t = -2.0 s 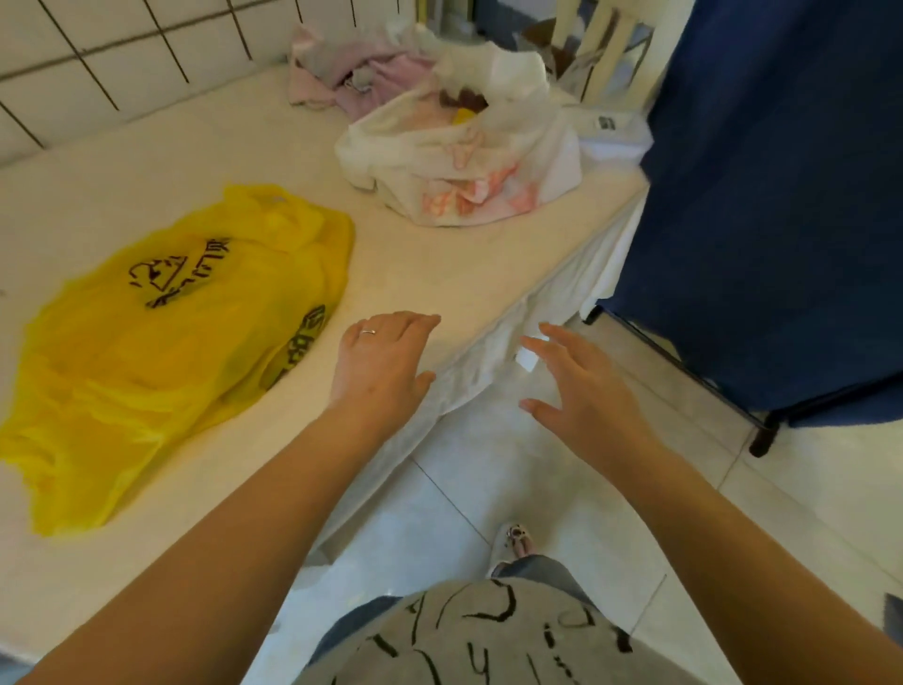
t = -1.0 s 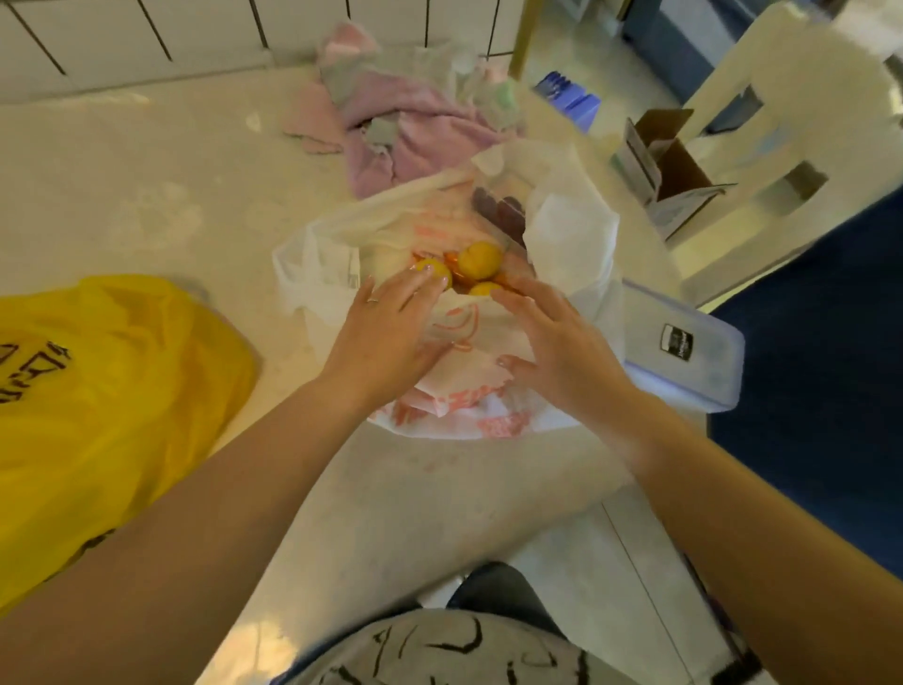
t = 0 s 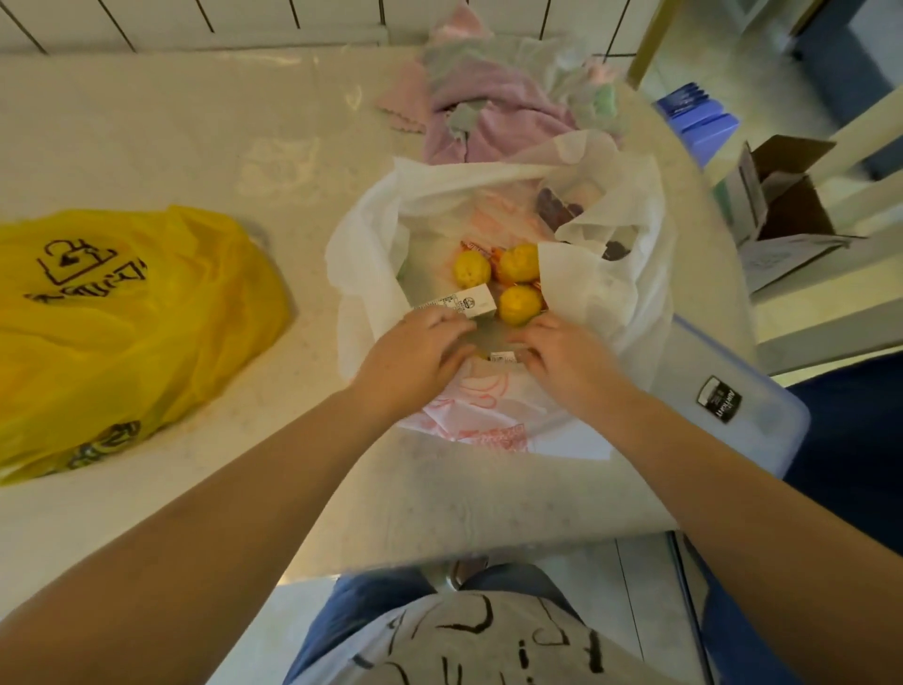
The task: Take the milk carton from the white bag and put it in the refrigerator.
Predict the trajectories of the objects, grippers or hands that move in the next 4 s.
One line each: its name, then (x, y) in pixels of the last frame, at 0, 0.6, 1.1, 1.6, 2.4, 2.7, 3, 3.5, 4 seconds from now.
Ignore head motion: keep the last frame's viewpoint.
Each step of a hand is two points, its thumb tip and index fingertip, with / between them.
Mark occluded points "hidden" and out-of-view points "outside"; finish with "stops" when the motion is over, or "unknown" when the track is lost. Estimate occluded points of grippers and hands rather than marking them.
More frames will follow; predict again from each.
small white milk carton: (466, 304) (467, 298) (434, 287) (412, 256) (419, 282) (400, 267) (343, 240) outside hidden
small white milk carton: (502, 357) (517, 343) (482, 321) (471, 278) (483, 312) (474, 286) (446, 250) (131, 413) outside
left hand: (468, 348)/(472, 323) (456, 317)/(460, 301) (438, 312)/(418, 270) (427, 292)/(400, 259) (436, 323)/(428, 255) (432, 302)/(410, 232) (389, 273)/(339, 182) (94, 517)/outside unknown
right hand: (513, 350)/(503, 336) (512, 357)/(523, 327) (486, 314)/(491, 321) (476, 278)/(477, 224) (485, 285)/(484, 276) (467, 297)/(464, 279) (430, 288)/(444, 228) (153, 463)/(97, 370) outside

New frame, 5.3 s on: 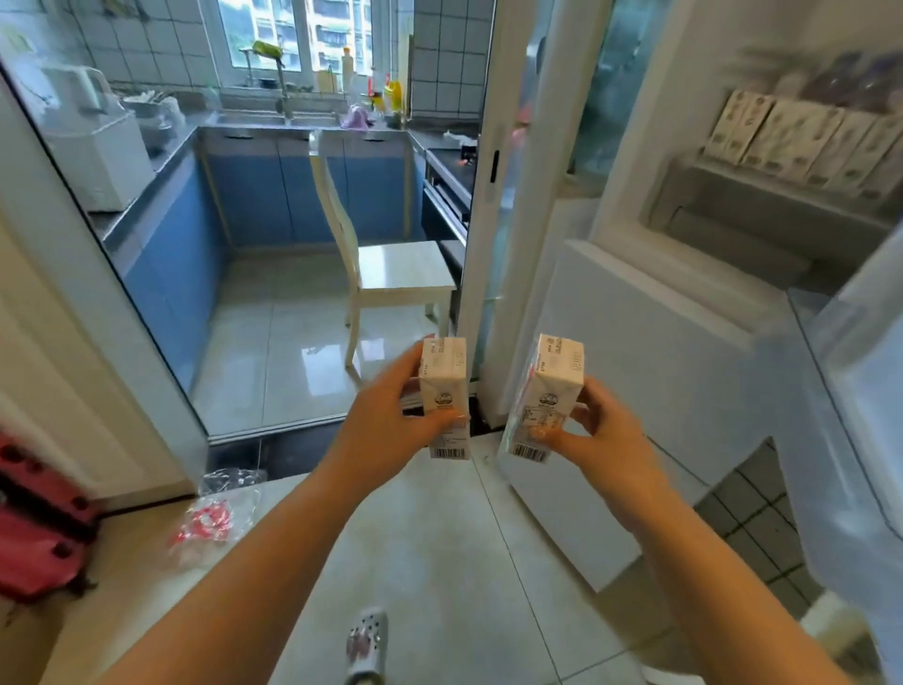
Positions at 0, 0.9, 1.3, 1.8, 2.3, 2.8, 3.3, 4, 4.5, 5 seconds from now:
small white milk carton: (446, 395) (645, 134) (726, 100) (733, 118) (731, 109) (720, 107) (721, 106) (710, 111) hidden hidden
small white milk carton: (545, 398) (702, 138) (753, 107) (752, 122) (751, 118) (739, 116) (738, 116) (727, 116) hidden hidden
left hand: (460, 407)/(447, 336) (653, 146)/(656, 118) (737, 110)/(746, 86) (745, 126)/(754, 100) (741, 144)/(734, 106) (730, 141)/(719, 109) (727, 144)/(717, 109) (687, 269)/(732, 249) (644, 415)/(714, 426) outside
right hand: (535, 429)/(548, 367) (687, 170)/(720, 143) (738, 134)/(773, 109) (744, 145)/(773, 121) (741, 155)/(765, 119) (725, 150)/(750, 128) (725, 149)/(754, 126) (699, 297)/(748, 268) (606, 455)/(681, 478) outside

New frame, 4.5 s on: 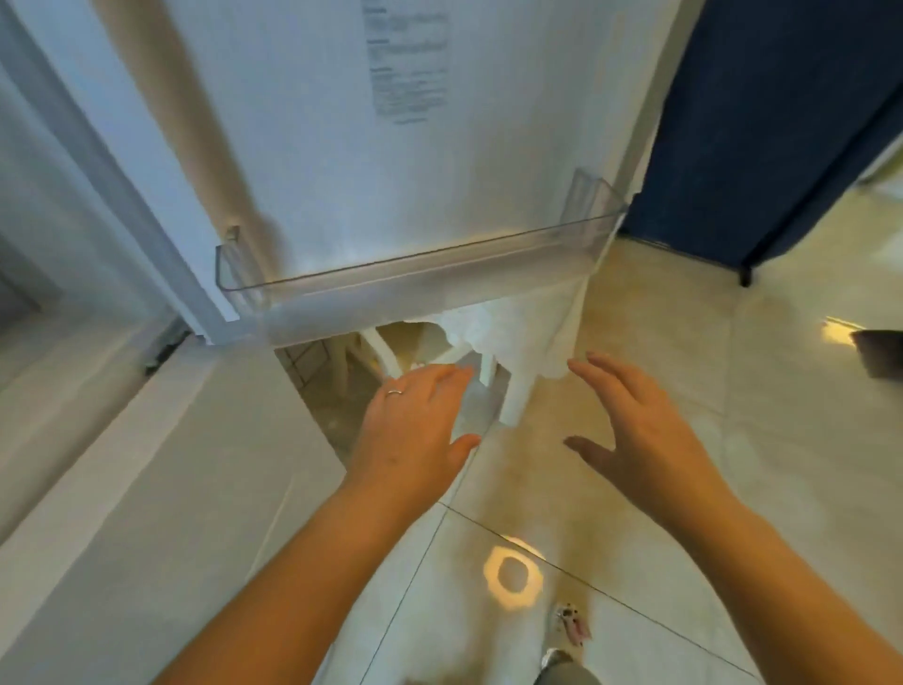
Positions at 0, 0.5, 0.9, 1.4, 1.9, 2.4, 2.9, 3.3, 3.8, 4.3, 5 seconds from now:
left hand: (485, 433)/(469, 358) (747, 343)/(737, 297) (744, 245)/(734, 211) (699, 148)/(687, 125) (671, 102)/(654, 85) (619, 80)/(601, 73) (609, 94)/(589, 87) (615, 108)/(608, 106) (612, 79)/(589, 80) (605, 63)/(582, 69) (595, 71)/(582, 70)
right hand: (563, 446)/(570, 362) (815, 371)/(827, 312) (809, 263)/(816, 217) (750, 160)/(751, 128) (713, 96)/(702, 74) (648, 76)/(634, 57) (615, 96)/(593, 87) (618, 95)/(606, 98) (605, 84)/(587, 86) (608, 61)/(601, 62) (599, 59)/(586, 59)

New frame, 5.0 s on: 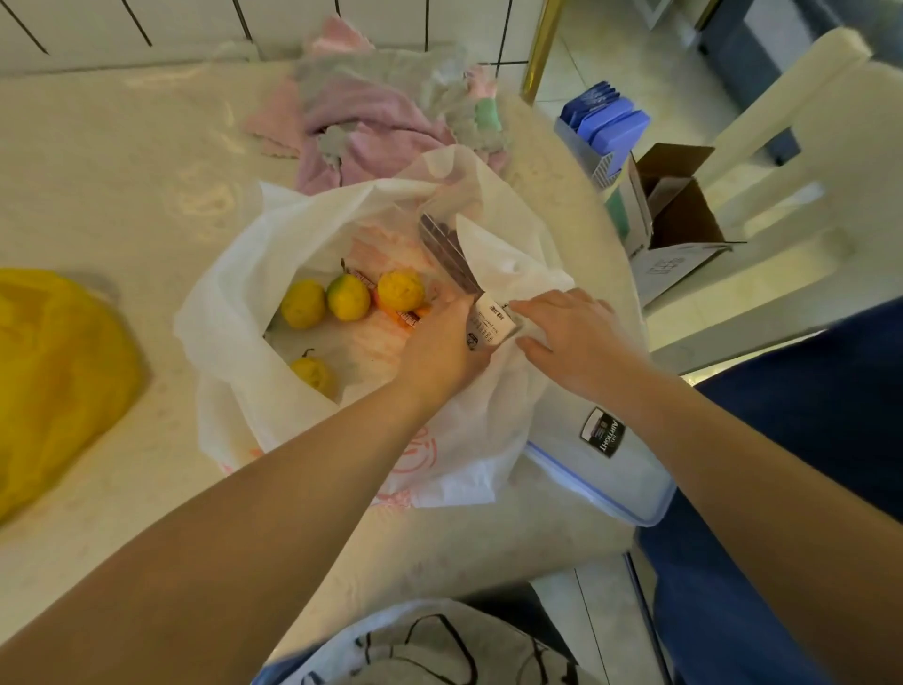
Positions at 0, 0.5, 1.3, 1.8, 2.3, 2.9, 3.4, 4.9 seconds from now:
white plastic bag with red print: (384, 332) (394, 359) (394, 359) (390, 361) (387, 358) (391, 348) stops
small white milk carton: (490, 322) (390, 322) (346, 311) (363, 337) (364, 337) (364, 337) (364, 337) hidden
small white milk carton: hidden hidden hidden hidden hidden (253, 299) (257, 299) (247, 318)
left hand: (505, 340)/(489, 307) (406, 346)/(377, 295) (306, 326)/(263, 254) (295, 347)/(281, 283) (266, 327)/(254, 272) (219, 292)/(234, 261) (225, 297)/(241, 279) (268, 342)/(239, 275)
right hand: (518, 330)/(504, 295) (409, 370)/(383, 274) (364, 314)/(330, 250) (362, 362)/(337, 307) (306, 291)/(289, 293) (276, 273)/(226, 269) (271, 278)/(264, 284) (239, 344)/(230, 278)

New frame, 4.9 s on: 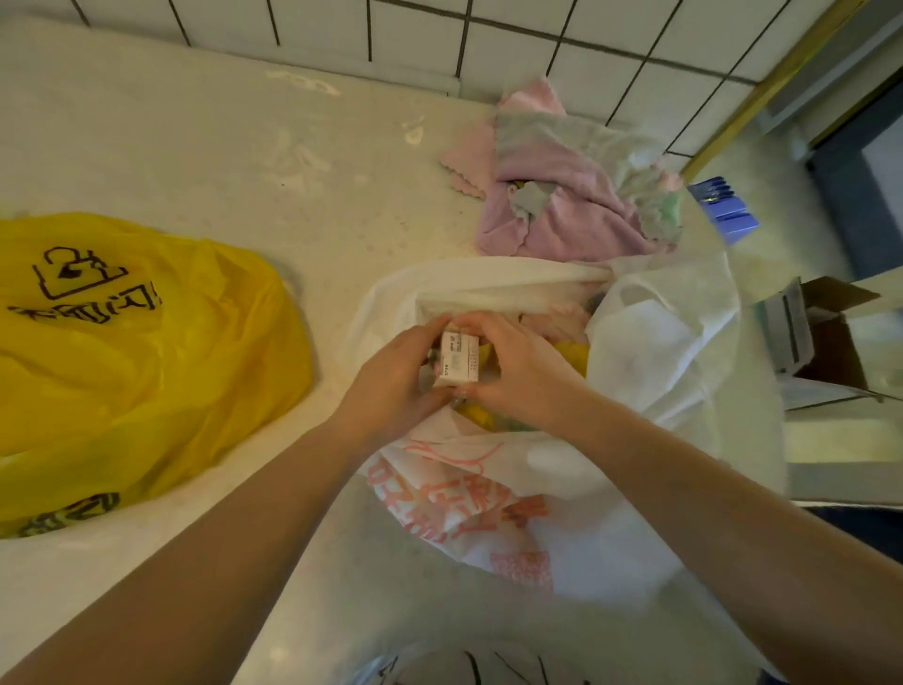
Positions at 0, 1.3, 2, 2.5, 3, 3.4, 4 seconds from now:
small white milk carton: (454, 360) outside hidden hidden hidden hidden hidden
left hand: (465, 388)/(452, 315) (310, 534)/(210, 467) unknown
right hand: (448, 387)/(452, 319) (402, 471)/(413, 376) unknown

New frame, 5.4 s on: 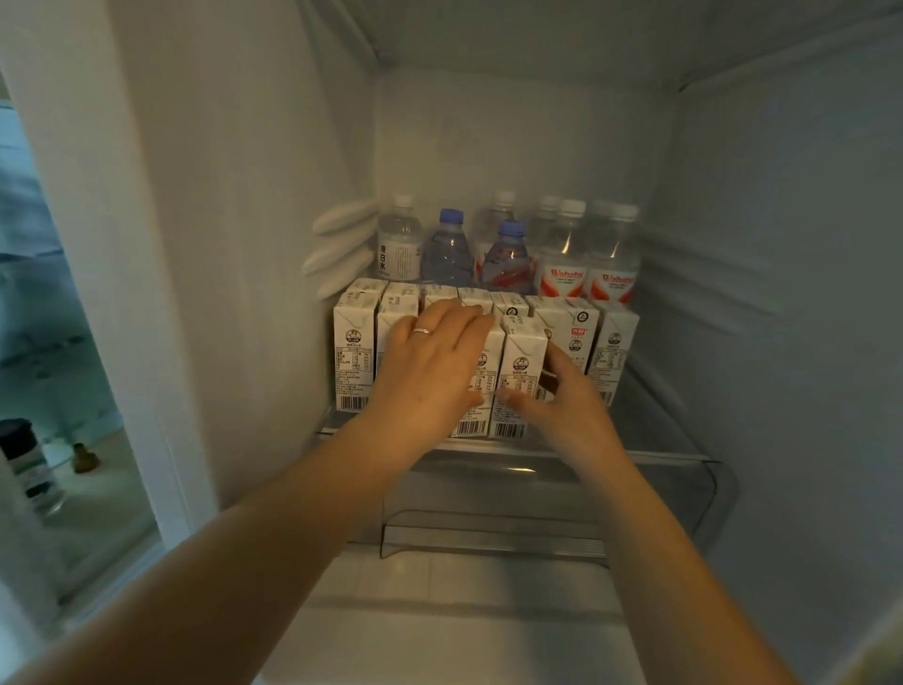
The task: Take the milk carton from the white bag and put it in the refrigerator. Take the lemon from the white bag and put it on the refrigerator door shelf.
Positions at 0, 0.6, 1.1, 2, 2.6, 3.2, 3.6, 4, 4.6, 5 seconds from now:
small white milk carton: (519, 377) (480, 359) (475, 358) (455, 442) hidden hidden hidden hidden hidden hidden
small white milk carton: (480, 379) (447, 362) (444, 357) (408, 435) hidden hidden hidden hidden hidden hidden
left hand: (475, 407)/(484, 316) (425, 398)/(444, 313) (424, 393)/(434, 308) outside unknown
right hand: (497, 393)/(513, 338) (465, 394)/(486, 330) (454, 389)/(482, 325) outside unknown

